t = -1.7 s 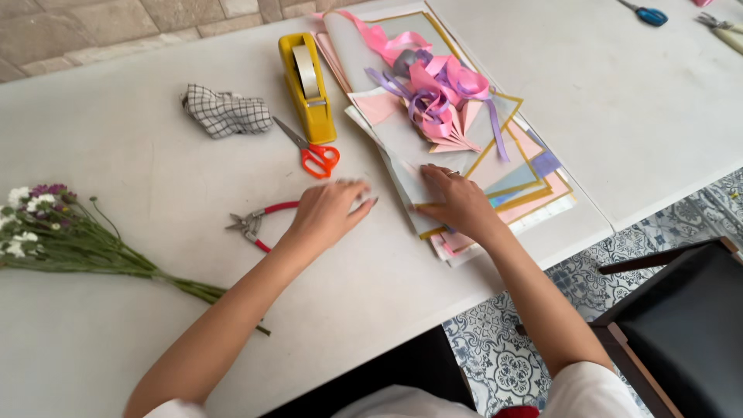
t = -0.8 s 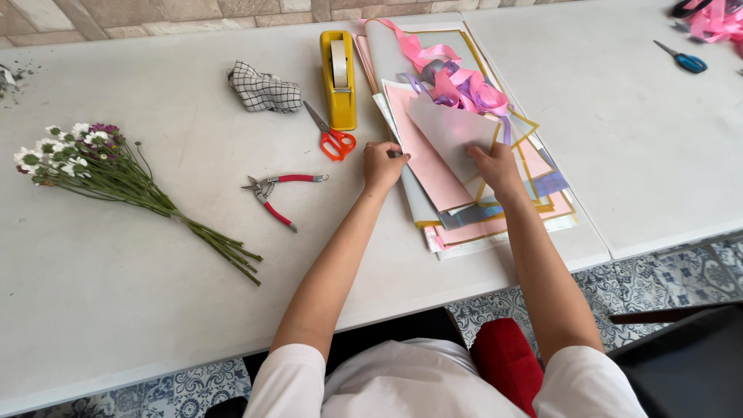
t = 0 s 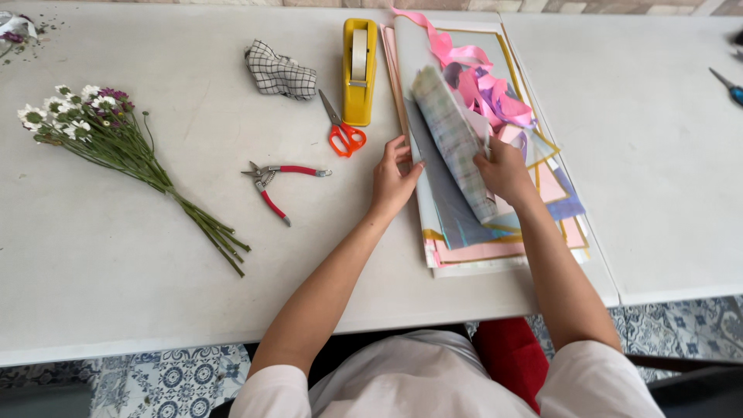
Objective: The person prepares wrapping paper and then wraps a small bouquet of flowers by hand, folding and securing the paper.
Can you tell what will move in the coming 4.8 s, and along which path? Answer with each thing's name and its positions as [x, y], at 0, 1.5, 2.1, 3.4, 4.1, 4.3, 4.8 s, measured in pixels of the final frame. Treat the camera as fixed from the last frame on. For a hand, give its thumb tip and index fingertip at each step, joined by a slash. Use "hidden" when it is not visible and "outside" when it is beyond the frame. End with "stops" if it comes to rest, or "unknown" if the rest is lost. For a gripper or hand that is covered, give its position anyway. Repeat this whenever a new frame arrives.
stack of assorted wrapping papers: [478, 157] [486, 147] [485, 146] [495, 153] [497, 142] stops
left hand: [421, 165]/[405, 138] [421, 152]/[417, 144] [429, 178]/[445, 164] [428, 145]/[427, 139] [466, 156]/[469, 126] [462, 147]/[458, 124] [434, 145]/[444, 138]
right hand: [476, 161]/[481, 156] [431, 186]/[442, 142] [444, 171]/[447, 153] [438, 178]/[435, 159] [462, 167]/[451, 145] [455, 159]/[452, 148] [439, 154]/[446, 145]

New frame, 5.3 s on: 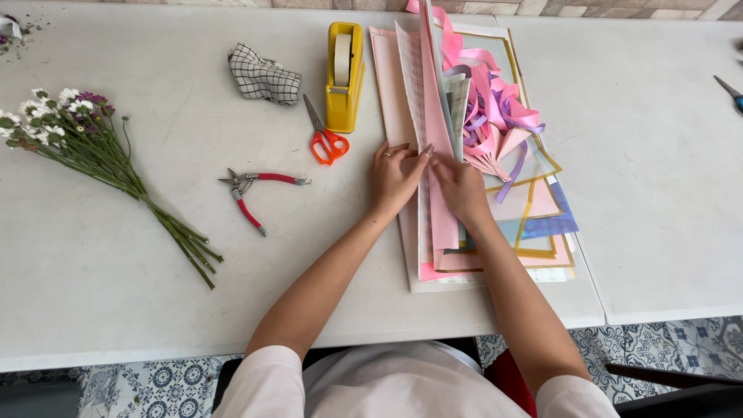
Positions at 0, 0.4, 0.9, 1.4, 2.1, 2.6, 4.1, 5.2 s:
small bouquet of white and purple flowers: [110, 167] [110, 167] [110, 167] [110, 167] [110, 167] [110, 167] [110, 167] [131, 123]
pink and white wrapping sheet: hidden hidden [398, 100] [400, 120] [401, 118] [398, 104] [28, 267] [117, 235]
stack of assorted wrapping papers: [481, 163] [478, 160] [480, 162] [485, 162] [493, 164] [494, 162] [264, 182] [264, 182]
left hand: [432, 154]/[421, 156] [418, 154]/[414, 158] [402, 154]/[401, 134] [388, 161]/[390, 133] [405, 145]/[397, 136] [415, 129]/[413, 136] outside [76, 229]/[68, 186]
right hand: [434, 162]/[431, 157] [421, 183]/[422, 157] [427, 183]/[434, 157] [438, 181]/[430, 156] [429, 173]/[428, 156] [429, 175]/[422, 155] [165, 209]/[189, 192] [193, 176]/[196, 161]

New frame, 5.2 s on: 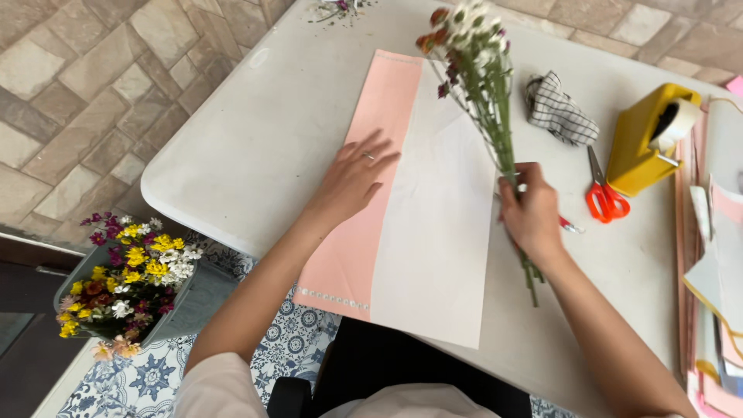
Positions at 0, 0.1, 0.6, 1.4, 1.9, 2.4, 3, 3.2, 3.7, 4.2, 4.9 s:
small bouquet of white and purple flowers: [493, 122] [483, 139] [482, 151] [494, 141] [520, 140] [523, 150] stops
pink and white wrapping sheet: [406, 203] [409, 202] [414, 201] [412, 220] [406, 243] [380, 246] [383, 260] [372, 244] [396, 194] [385, 188] [379, 196]
left hand: [378, 184]/[393, 149] [397, 190]/[412, 168] [378, 177]/[395, 147] [285, 239]/[337, 216] [304, 286]/[331, 253] [288, 247]/[324, 241] [278, 261]/[323, 244] [283, 241]/[306, 235] [306, 188]/[299, 194] [299, 176]/[293, 184] [303, 207]/[307, 190]
right hand: [505, 184]/[511, 171] [489, 192]/[494, 182] [490, 200]/[495, 190] [509, 186]/[512, 176] [534, 189]/[545, 176] [484, 366]/[472, 279] [505, 364]/[480, 323] [538, 316]/[510, 289] [514, 250]/[532, 238] [458, 229]/[461, 190] [393, 219]/[387, 187]

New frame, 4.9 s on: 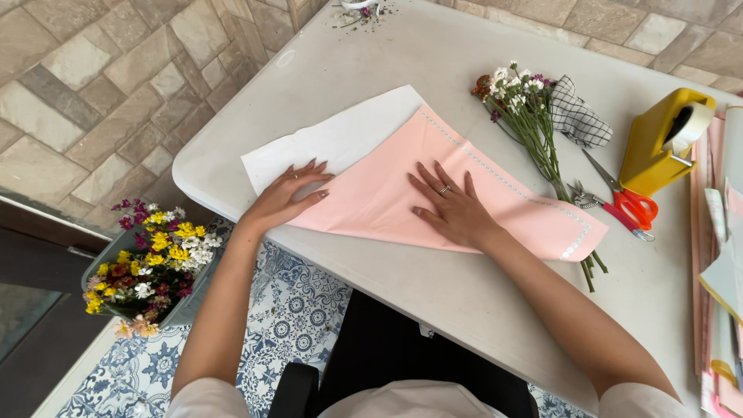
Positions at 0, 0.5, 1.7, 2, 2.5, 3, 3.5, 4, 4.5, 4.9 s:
small bouquet of white and purple flowers: [539, 145] [539, 145] [539, 145] [539, 145] [539, 145] [539, 145] [547, 139] [473, 106] [406, 142] [403, 140]
pink and white wrapping sheet: [401, 186] [394, 181] [404, 173] [402, 183] [398, 178] [402, 178] [401, 183] [391, 160] [383, 173] [387, 170]
left hand: [329, 192]/[332, 179] [316, 204]/[324, 184] [399, 231]/[403, 202] [342, 220]/[344, 193] [335, 220]/[337, 196] [337, 220]/[338, 196] [337, 220]/[344, 195] [361, 219]/[360, 196] [361, 223]/[359, 196] [353, 220]/[341, 193]
right hand: [413, 209]/[408, 179] [416, 199]/[413, 172] [387, 238]/[394, 199] [452, 237]/[454, 203] [518, 237]/[525, 209] [542, 236]/[553, 215] [572, 191]/[586, 186] [487, 170]/[496, 156] [421, 195]/[426, 182] [416, 187]/[430, 164]

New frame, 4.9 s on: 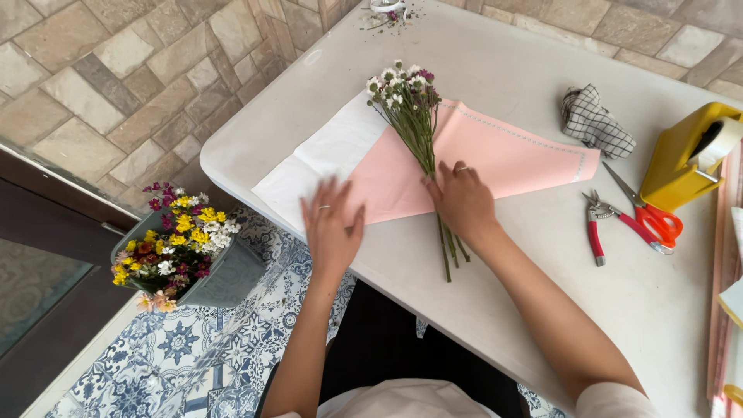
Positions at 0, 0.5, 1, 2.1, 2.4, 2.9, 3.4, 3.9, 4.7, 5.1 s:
small bouquet of white and purple flowers: [418, 137] [415, 140] [409, 134] stops
pink and white wrapping sheet: [401, 166] [399, 172] [395, 169] [446, 147] [441, 147] [438, 146] [435, 148] [433, 151] [437, 149] [437, 146]
left hand: [364, 211]/[354, 184] [349, 217]/[280, 221] [349, 210]/[316, 216] [403, 181]/[339, 156] [394, 186]/[364, 151] [413, 180]/[391, 147] [410, 186]/[372, 144] [392, 179]/[346, 143] [407, 181]/[363, 141] [412, 159]/[372, 139]
right hand: [428, 184]/[444, 163] [423, 187]/[419, 160] [413, 180]/[409, 156] [405, 168]/[404, 146] [412, 178]/[421, 160] [416, 179]/[423, 162] [413, 180]/[425, 164] [413, 185]/[427, 164] [415, 189]/[420, 157] [415, 193]/[420, 157]

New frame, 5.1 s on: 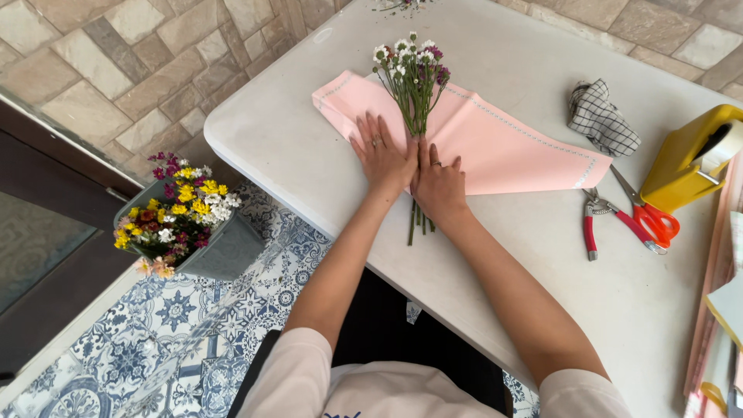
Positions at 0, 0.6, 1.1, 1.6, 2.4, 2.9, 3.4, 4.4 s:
left hand: [415, 141]/[377, 118] [333, 99]/[309, 81] [319, 99]/[322, 102] [314, 117]/[313, 98] [375, 133]/[383, 116] [368, 127]/[373, 112] stops
right hand: [415, 176]/[424, 140] [396, 173]/[391, 155] [393, 175]/[388, 156] [393, 178]/[389, 159] [382, 190]/[380, 160] [381, 192]/[371, 169] [391, 196]/[384, 178] [384, 205]/[404, 186]

